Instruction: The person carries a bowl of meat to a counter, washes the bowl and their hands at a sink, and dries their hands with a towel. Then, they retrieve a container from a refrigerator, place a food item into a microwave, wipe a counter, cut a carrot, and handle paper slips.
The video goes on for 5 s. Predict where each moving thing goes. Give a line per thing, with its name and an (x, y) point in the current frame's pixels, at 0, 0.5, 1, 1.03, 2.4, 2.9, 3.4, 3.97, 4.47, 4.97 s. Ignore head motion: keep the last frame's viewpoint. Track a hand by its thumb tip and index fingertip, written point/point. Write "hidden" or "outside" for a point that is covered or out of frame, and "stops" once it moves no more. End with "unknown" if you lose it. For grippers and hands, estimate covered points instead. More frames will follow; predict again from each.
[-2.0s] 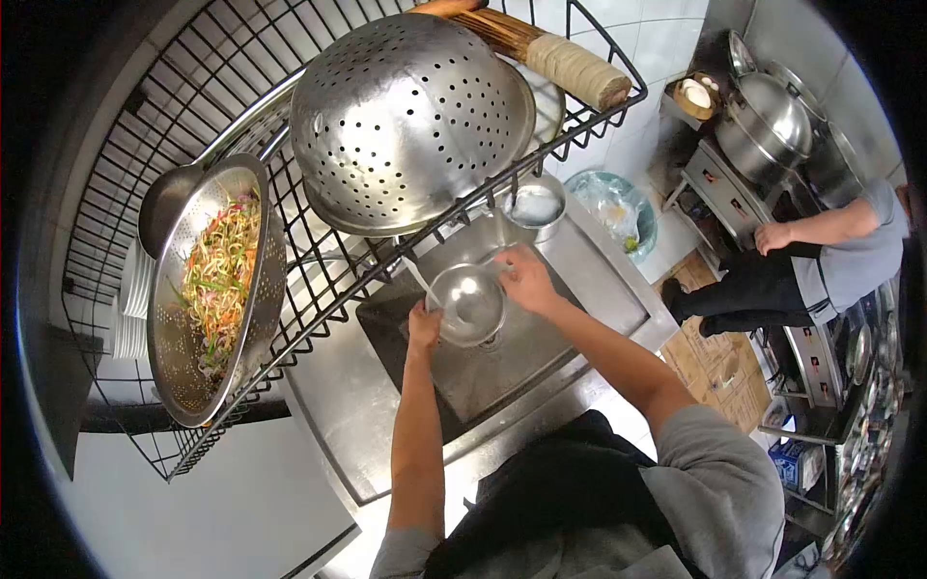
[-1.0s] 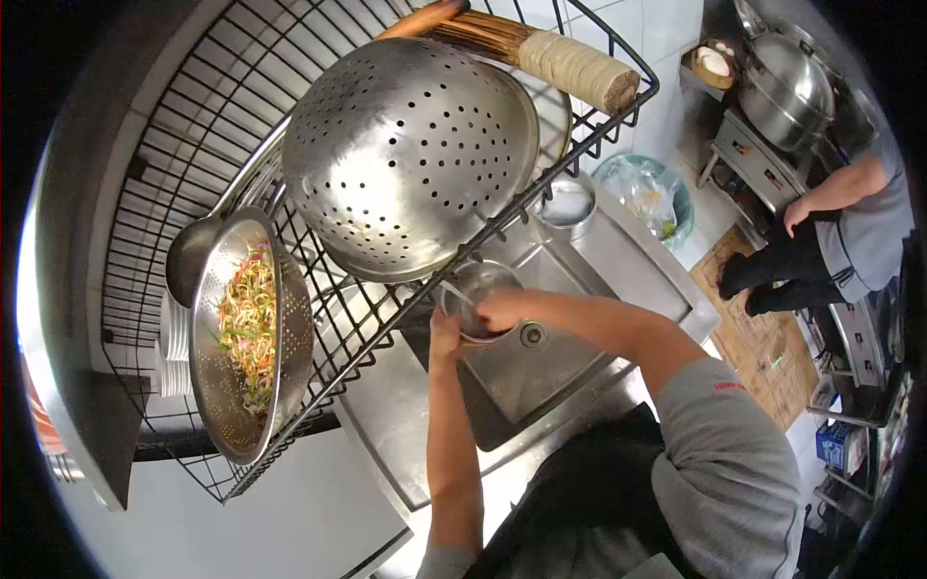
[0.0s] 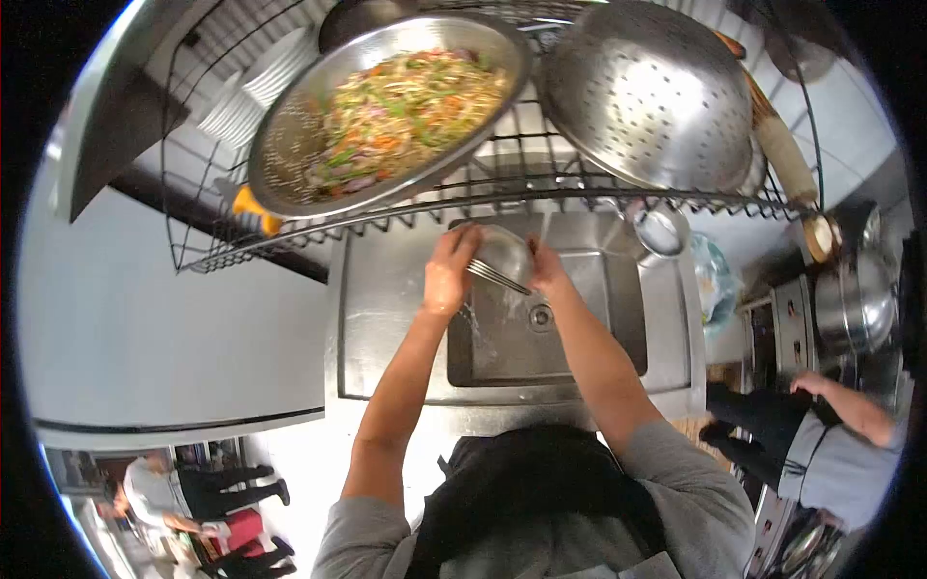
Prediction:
small steel bowl: (498, 259) (358, 250) stops
pink dish soap bottle: hidden (638, 195) hidden hidden (676, 196) (680, 190) (677, 191) hidden hidden hidden
left hand: (462, 257)/(476, 227) (363, 276)/(377, 268) (544, 211)/(574, 225) (548, 210)/(575, 221) (639, 194)/(634, 192) (667, 169)/(695, 161) (670, 181)/(687, 159) (575, 249)/(578, 246) (530, 219)/(541, 212) (535, 224)/(550, 209)
right hand: (532, 230)/(520, 233) (551, 217)/(540, 226) (553, 174)/(541, 171) (562, 180)/(546, 173) (690, 188)/(670, 176) (683, 179)/(676, 168) (679, 181)/(676, 169) (588, 261)/(577, 248) (572, 230)/(550, 213) (510, 254)/(521, 235)

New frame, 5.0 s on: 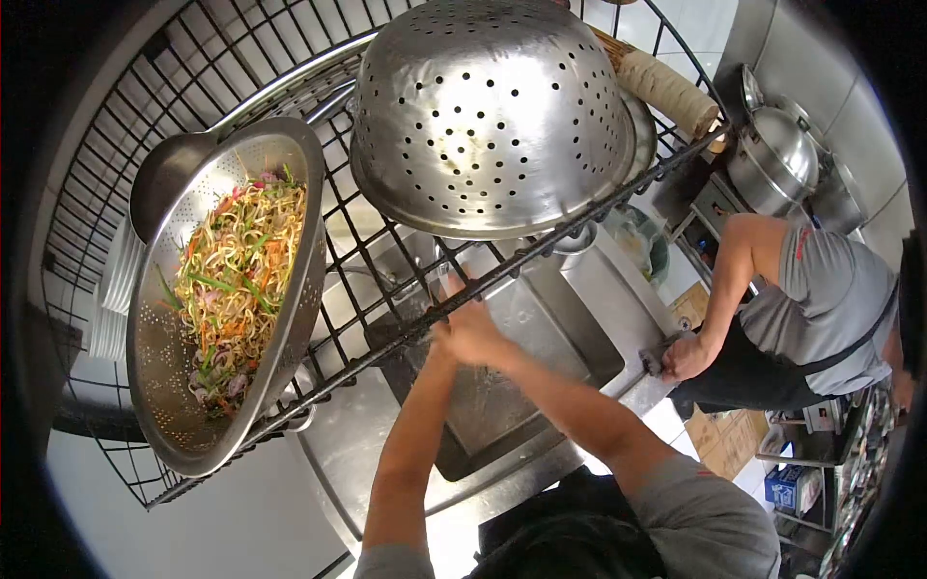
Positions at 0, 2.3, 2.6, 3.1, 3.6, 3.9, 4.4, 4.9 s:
left hand: (442, 291)/(449, 269) (475, 315)/(467, 299) (436, 299)/(453, 288) (435, 288)/(451, 295) (464, 381)/(458, 377) (450, 362)/(441, 363) (465, 421)/(461, 392) (460, 384)/(455, 371)
right hand: (432, 339)/(433, 314) (498, 318)/(483, 275) (459, 274)/(454, 271) (458, 333)/(442, 319) (502, 227)/(514, 222) (504, 245)/(496, 235) (481, 395)/(486, 385) (488, 421)/(492, 415)

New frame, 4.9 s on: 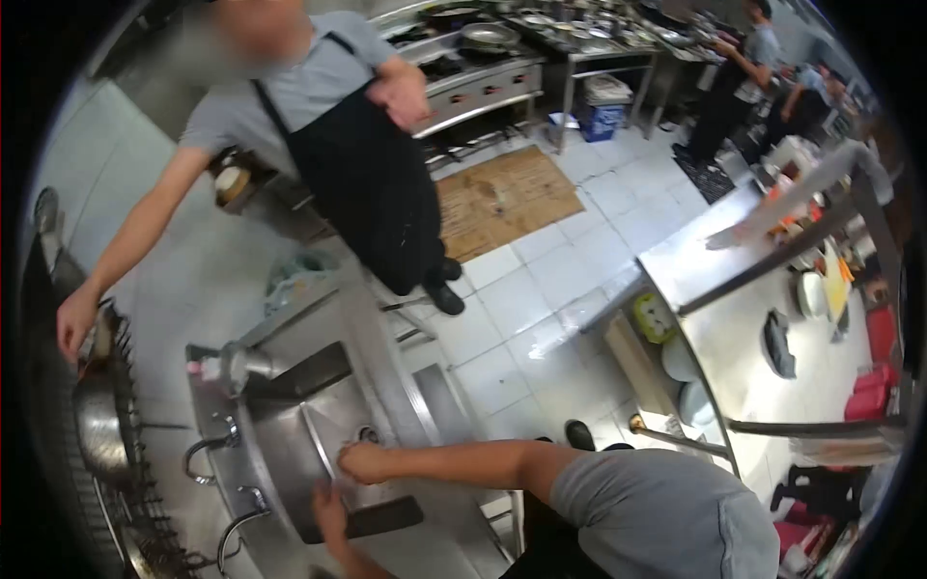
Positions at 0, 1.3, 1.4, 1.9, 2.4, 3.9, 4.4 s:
white towel: (789, 203) (842, 351) (842, 331) (816, 402) (785, 420) (851, 387) (837, 421)
left hand: (333, 486)/(329, 484) (854, 454)/(864, 432) (858, 443)/(868, 422) unknown
right hand: (352, 477)/(351, 471) (854, 468)/(856, 470) (854, 452)/(859, 454) unknown

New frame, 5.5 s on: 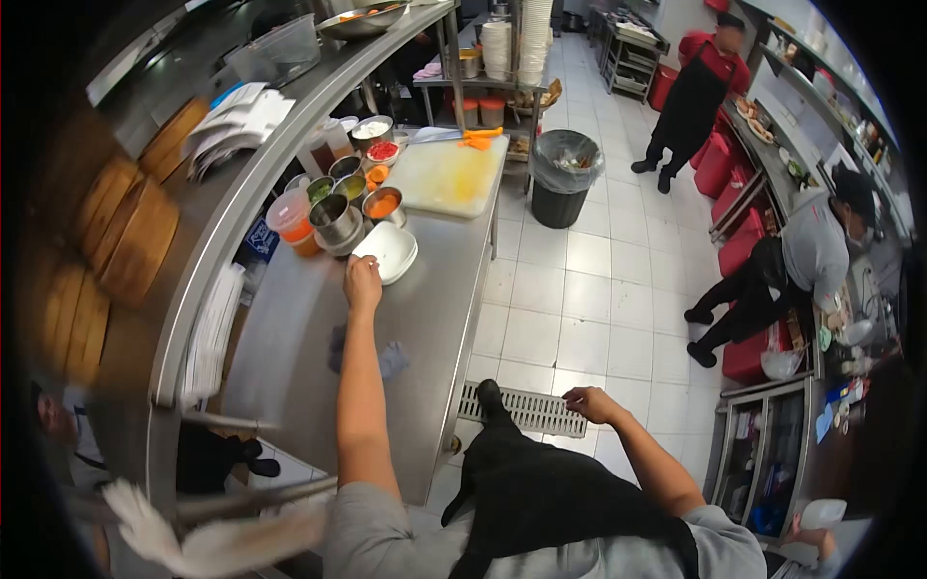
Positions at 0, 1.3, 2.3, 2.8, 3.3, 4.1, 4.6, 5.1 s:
left hand: (374, 259)/(374, 259) (459, 483)/(451, 472) (519, 224)/(510, 208) (601, 270)/(588, 253) (468, 305)/(444, 297) unknown
right hand: (568, 404)/(565, 395) (617, 325)/(614, 323) (629, 384)/(626, 393) (643, 423)/(640, 421) (626, 425)/(617, 418) (533, 385)/(529, 385) (489, 467)/(480, 473) unknown

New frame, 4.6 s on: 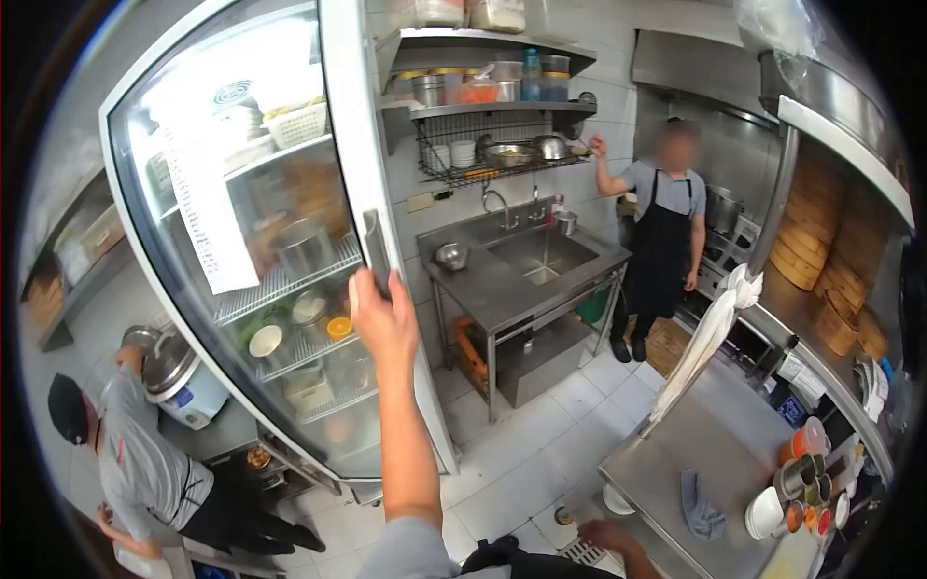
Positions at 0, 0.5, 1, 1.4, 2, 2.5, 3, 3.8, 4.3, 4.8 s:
glass refrigerator door: (261, 246) (118, 368) (82, 289) (97, 261) (97, 261) (97, 261) (97, 261) (97, 261) (162, 435) (135, 426)
white plastic container: (287, 80) (287, 80) (281, 84) (280, 64) (280, 67) (266, 64) (267, 64) hidden hidden hidden
yellow food roll: hidden hidden hidden (270, 113) (281, 112) (283, 108) (287, 104) (258, 359) (334, 518) outside
left hand: (392, 271)/(381, 278) outside/(116, 554) (135, 325)/(134, 295) (273, 100)/(266, 96) (280, 111)/(279, 107) (285, 112)/(292, 111) (287, 103)/(289, 99) (259, 382)/(240, 376) (207, 569)/(184, 571) (179, 547)/(161, 558)
right hand: (584, 535)/(580, 526) (373, 189)/(362, 149) (294, 93)/(299, 81) (290, 75)/(293, 42) (299, 67)/(287, 48) (301, 64)/(287, 52) (302, 65)/(289, 52) (276, 122)/(264, 99) (347, 505)/(337, 514) outside

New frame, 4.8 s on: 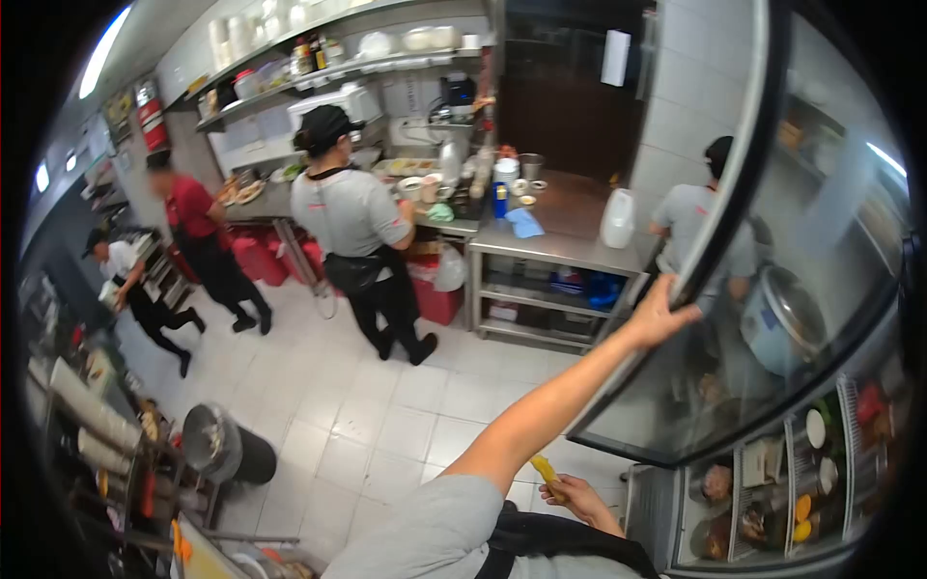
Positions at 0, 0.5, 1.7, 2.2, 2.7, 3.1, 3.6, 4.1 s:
glass refrigerator door: (768, 275) hidden (686, 491) stops
yellow food roll: (549, 478) (460, 435) (262, 280) (297, 234) (328, 203) (344, 175) (323, 114) (322, 115)
white microwave door: (316, 110) (316, 110) (316, 110) (316, 110) (316, 110) (316, 119) (281, 131) (284, 122)
left hand: (697, 309)/(678, 275) (469, 427)/(489, 404) (263, 411)/(261, 416) (296, 168)/(305, 157) (342, 139)/(353, 132) (332, 146)/(341, 139) (268, 145)/(259, 131) (274, 136)/(281, 124)
right hand: (558, 478)/(550, 477) (451, 421)/(449, 424) (264, 280)/(264, 285) (298, 235)/(298, 238) (329, 204)/(329, 207) (343, 178)/(346, 180) (323, 116)/(330, 115) (326, 118)/(332, 118)

